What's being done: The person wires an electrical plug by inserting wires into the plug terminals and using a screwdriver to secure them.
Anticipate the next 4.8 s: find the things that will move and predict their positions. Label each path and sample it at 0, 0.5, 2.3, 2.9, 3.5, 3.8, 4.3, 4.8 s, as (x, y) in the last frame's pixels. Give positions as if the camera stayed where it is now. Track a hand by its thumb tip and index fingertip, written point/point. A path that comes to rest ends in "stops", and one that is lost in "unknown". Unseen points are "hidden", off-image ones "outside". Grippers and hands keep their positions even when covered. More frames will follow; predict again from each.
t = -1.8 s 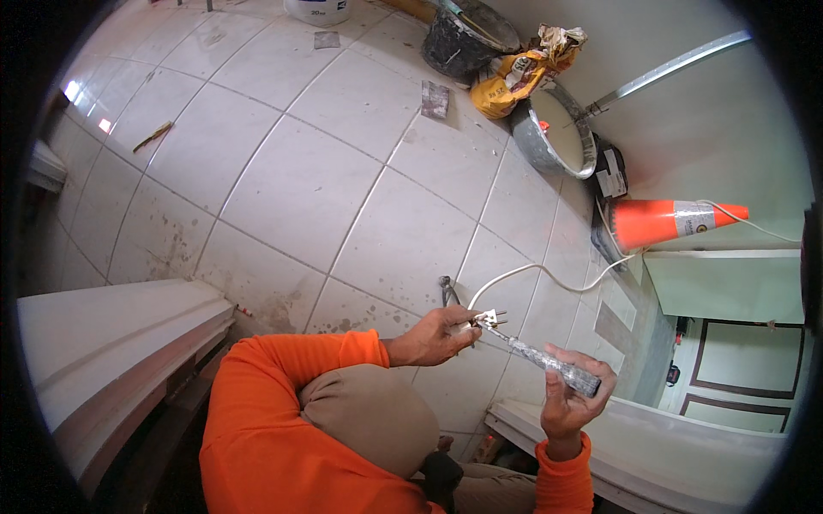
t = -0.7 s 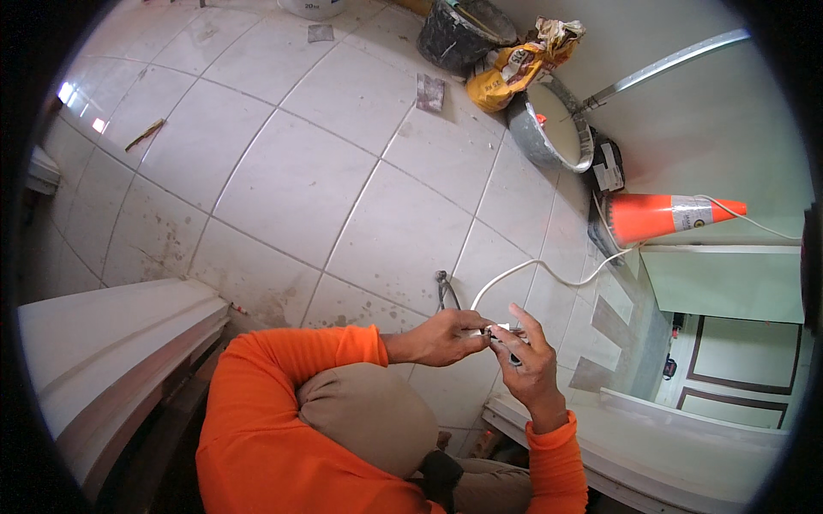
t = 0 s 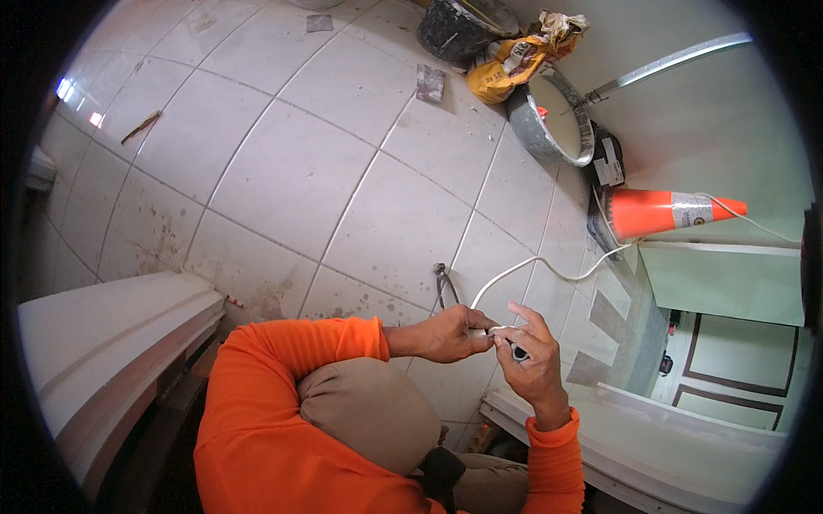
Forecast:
left hand: (491, 343)/(502, 331) (492, 341)/(498, 327) (487, 362)/(499, 350) (492, 356)/(497, 348) (495, 346)/(495, 339) (496, 343)/(492, 336) (493, 335)/(490, 331) (492, 335)/(487, 330)
right hand: (502, 340)/(501, 329) (502, 336)/(502, 326) (511, 349)/(511, 346) (511, 347)/(510, 339) (513, 339)/(512, 334) (507, 338)/(508, 331) (501, 335)/(504, 324) (502, 333)/(506, 323)

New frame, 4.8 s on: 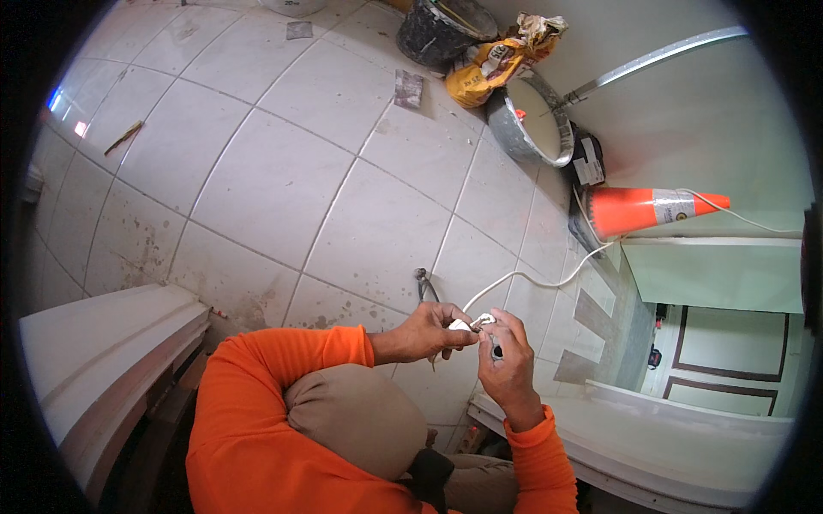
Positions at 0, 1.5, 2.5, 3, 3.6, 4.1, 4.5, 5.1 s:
clear-handled screwdriver: (496, 352) (496, 380) (539, 360) (541, 357) (535, 353) (540, 360) (539, 358) (538, 350)
right hand: (484, 336)/(488, 326) (478, 340)/(490, 310) (592, 392)/(599, 374) (586, 384)/(593, 366) (554, 375)/(579, 355) (547, 378)/(589, 351) (559, 382)/(588, 352) (551, 361)/(591, 334)

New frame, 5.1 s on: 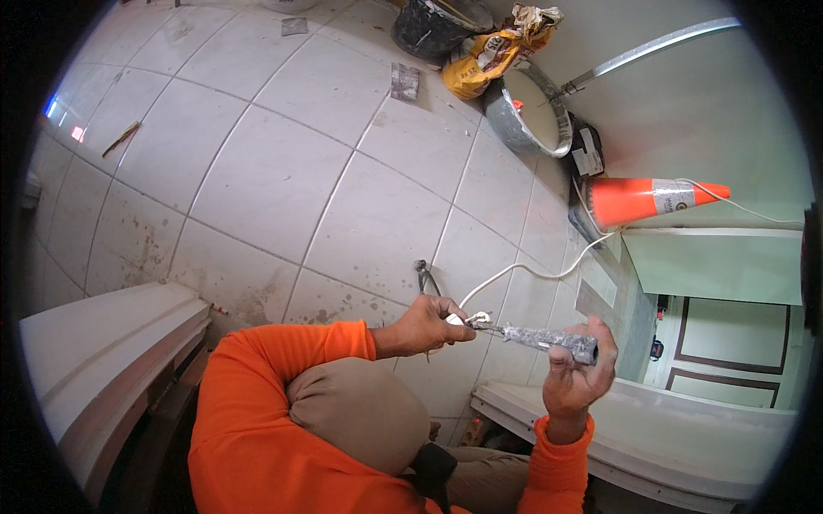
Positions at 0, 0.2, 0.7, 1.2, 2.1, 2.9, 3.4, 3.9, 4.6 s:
clear-handled screwdriver: (540, 339) (561, 344) (512, 307) (493, 295) (494, 295) (494, 295) (496, 296) (498, 302) (496, 335)
white electrical plug with cable: (469, 320) (471, 311) (470, 281) (463, 286) stops
left hand: (472, 333)/(464, 326) (473, 323)/(467, 318) (469, 262)/(466, 282) (464, 267)/(465, 282) (465, 270)/(466, 287) stops
right hand: (553, 351)/(593, 323) (573, 356)/(613, 330) (491, 300)/(497, 287) (477, 292)/(478, 283) (478, 291)/(480, 286) stops

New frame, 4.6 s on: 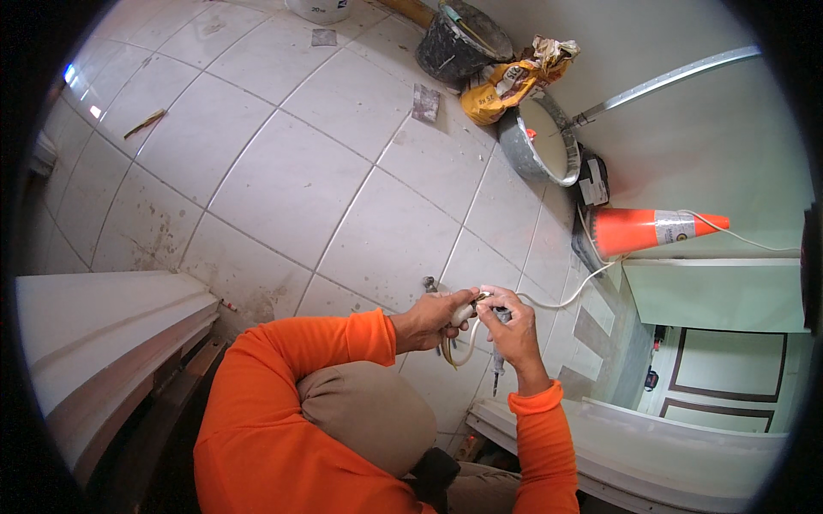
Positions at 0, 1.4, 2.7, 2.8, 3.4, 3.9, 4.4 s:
clear-handled screwdriver: (499, 350) (497, 340) (572, 337) (568, 336) (562, 336) (543, 334) (540, 335)
white electrical plug with cable: (472, 305) (475, 301) (489, 318) (490, 320) (490, 322) (484, 322) (482, 317)
left hand: (475, 290)/(475, 303) (471, 303)/(472, 307) (480, 319)/(478, 321) (480, 321)/(478, 323) (481, 324)/(478, 325) (478, 324)/(476, 327) (474, 322)/(472, 324)
right hand: (481, 308)/(481, 305) (481, 309)/(481, 302) (619, 342)/(628, 324) (611, 341)/(621, 324) (600, 339)/(609, 320) (556, 344)/(582, 305) (547, 352)/(581, 312)

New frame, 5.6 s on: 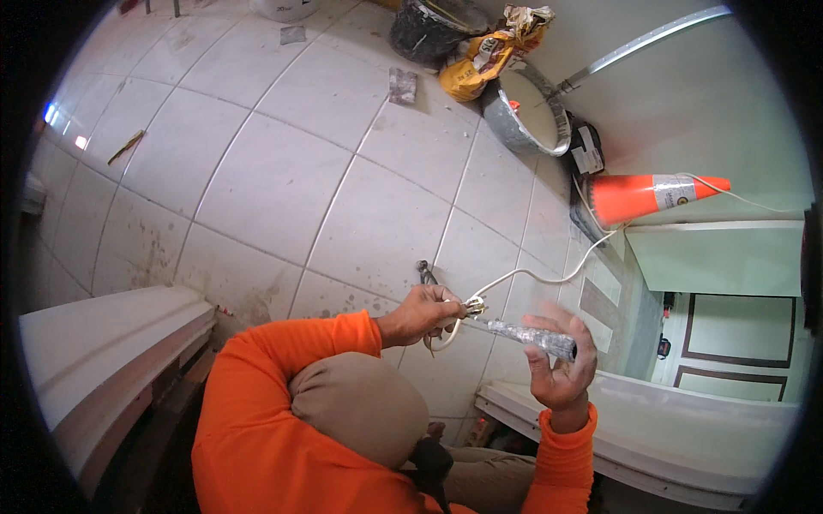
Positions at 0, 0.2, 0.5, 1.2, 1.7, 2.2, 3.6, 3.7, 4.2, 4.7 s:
clear-handled screwdriver: (525, 335) (527, 339) (524, 354) (528, 355) (515, 354) (538, 348) (523, 349) (524, 348) (522, 349) (517, 357)
white electrical plug with cable: (471, 308) (470, 316) (471, 316) (469, 314) (461, 316) (467, 315) (465, 316) (465, 314) (461, 318) (457, 321)
left hand: (463, 311)/(460, 313) (463, 318)/(461, 320) (462, 318)/(461, 320) (458, 319)/(456, 319) (456, 318)/(454, 319) (461, 325)/(458, 321) (460, 326)/(456, 320) (460, 325)/(456, 320) (458, 330)/(454, 323) (455, 334)/(452, 327)
right hand: (520, 349)/(572, 313) (522, 351)/(566, 324) (521, 363)/(559, 343) (512, 375)/(567, 342) (506, 370)/(549, 341) (544, 361)/(581, 338) (533, 367)/(572, 339) (531, 371)/(571, 339) (520, 365)/(553, 351) (519, 372)/(542, 360)

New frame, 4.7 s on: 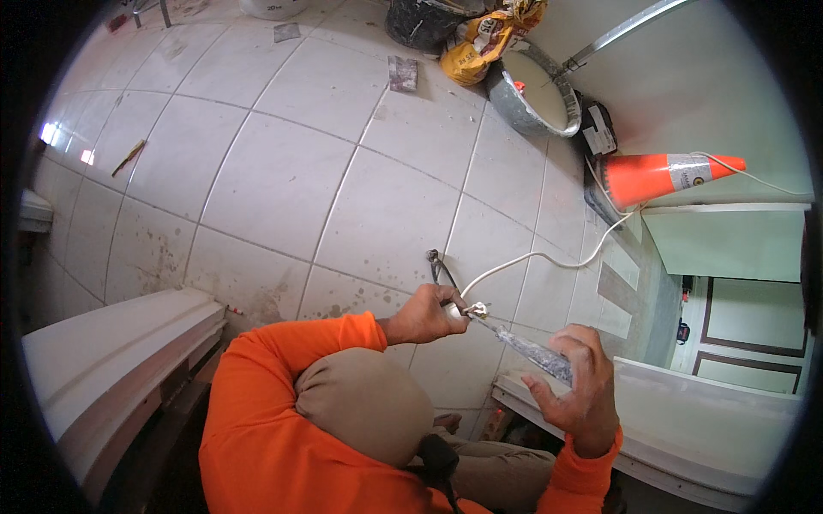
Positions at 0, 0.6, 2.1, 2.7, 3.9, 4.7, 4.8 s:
left hand: (466, 324)/(463, 316) (460, 321)/(457, 311) (460, 317)/(457, 306) (457, 318)/(453, 307) (463, 321)/(460, 308) (456, 317)/(454, 306) (459, 308)/(457, 299)
right hand: (530, 365)/(554, 353) (521, 382)/(538, 364) (511, 381)/(540, 364) (509, 377)/(542, 360) (523, 372)/(554, 355) (531, 375)/(558, 360) (534, 367)/(558, 355)

